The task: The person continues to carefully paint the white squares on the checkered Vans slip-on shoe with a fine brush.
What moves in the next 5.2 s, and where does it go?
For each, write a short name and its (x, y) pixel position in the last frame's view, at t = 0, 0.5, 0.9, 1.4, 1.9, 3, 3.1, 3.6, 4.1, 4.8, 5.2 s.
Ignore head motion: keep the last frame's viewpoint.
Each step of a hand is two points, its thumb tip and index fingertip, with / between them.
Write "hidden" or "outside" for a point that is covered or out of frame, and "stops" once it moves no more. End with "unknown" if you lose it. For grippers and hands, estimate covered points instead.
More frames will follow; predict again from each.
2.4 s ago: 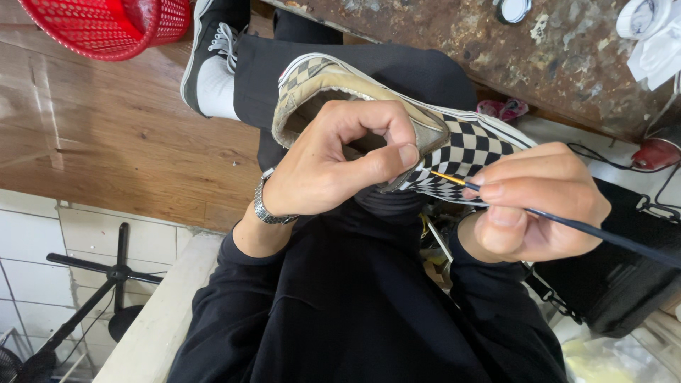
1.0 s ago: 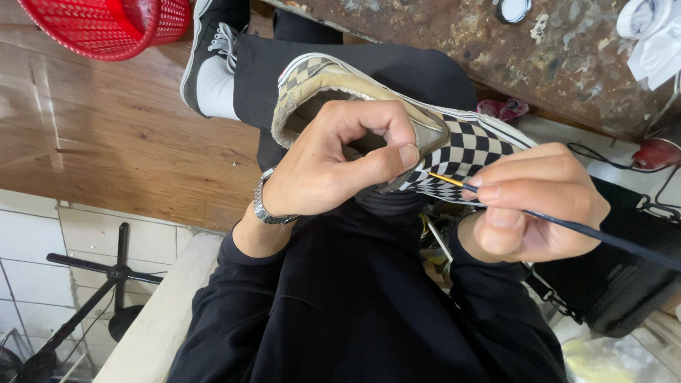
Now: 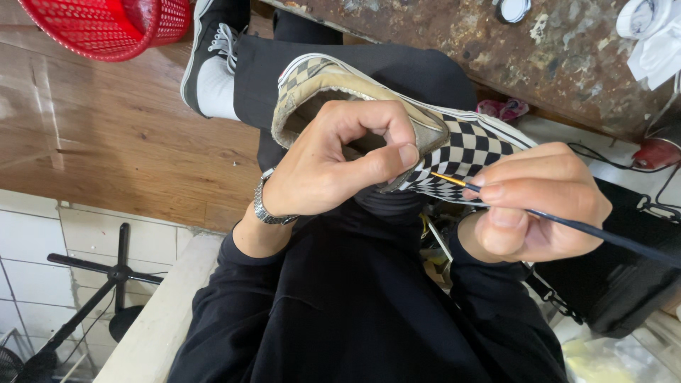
checkered slip-on shoe: (418, 131) (419, 131) (420, 131) (420, 131) (402, 24) (335, 7) (328, 9) (359, 11) (367, 17) (366, 31) (368, 31)
fine paintbrush with dark blue handle: (558, 219) (559, 218) (559, 215) (576, 226) outside (633, 52) (630, 47) (627, 32) (577, 141) (511, 154) (509, 151)
left hand: (419, 148)/(397, 173) (419, 148)/(396, 172) (418, 147)/(398, 172) (418, 147)/(394, 172) (263, 99)/(315, 94) (384, 99)/(383, 90) (386, 100)/(380, 86) (406, 96)/(385, 70) (414, 90)/(392, 64) (418, 88)/(405, 75) (420, 87)/(408, 72)
right hand: (507, 205)/(492, 191) (508, 201)/(494, 189) (508, 194)/(494, 185) (570, 246)/(581, 204) outside (586, 28)/(577, 21) (578, 22)/(567, 18) (573, 10)/(559, 9) (577, 107)/(562, 97) (505, 125)/(497, 124) (502, 122)/(494, 120)

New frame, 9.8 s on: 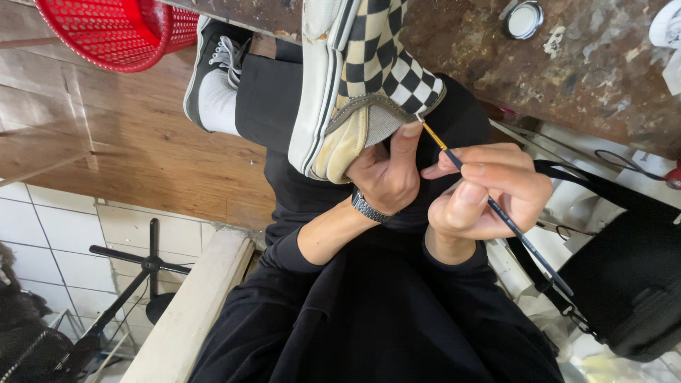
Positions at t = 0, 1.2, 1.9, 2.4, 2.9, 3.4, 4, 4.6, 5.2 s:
checkered slip-on shoe: (355, 65) (356, 65) (356, 65) (355, 65) (355, 66) (355, 66) (354, 66) (360, 73) (341, 188)
fine paintbrush with dark blue handle: (494, 204) (494, 204) (497, 201) (498, 202) (498, 200) (499, 200) (501, 203) (594, 213) (548, 275)
left hand: (411, 120)/(395, 105) (412, 120)/(397, 103) (412, 118)/(401, 104) (412, 119)/(393, 99) (413, 120)/(397, 100) (413, 119)/(396, 99) (411, 120)/(397, 101) (342, 163)/(351, 143) (330, 250)/(350, 242)
right hand: (483, 176)/(479, 166) (483, 175)/(480, 166) (486, 175)/(484, 165) (486, 175)/(484, 165) (488, 175)/(485, 165) (491, 176)/(488, 166) (491, 175)/(486, 165) (578, 210)/(593, 195) (487, 260)/(525, 245)

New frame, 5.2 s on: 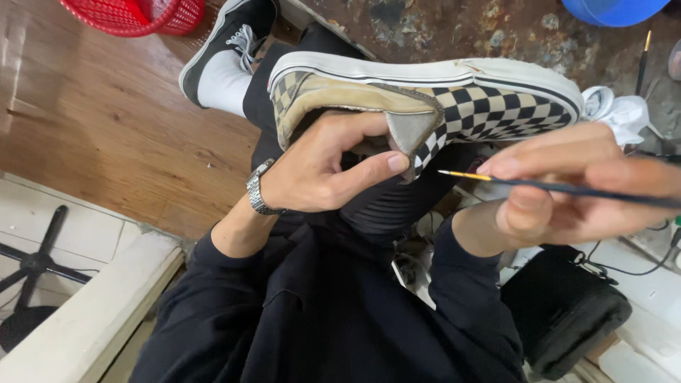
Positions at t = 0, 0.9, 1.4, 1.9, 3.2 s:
fine paintbrush with dark blue handle: (569, 189) (548, 184) (547, 188) (545, 187) (545, 198)
right hand: (520, 185)/(553, 169) (476, 169)/(506, 147) (473, 170)/(491, 157) (474, 160)/(498, 161) (470, 165)/(492, 166)

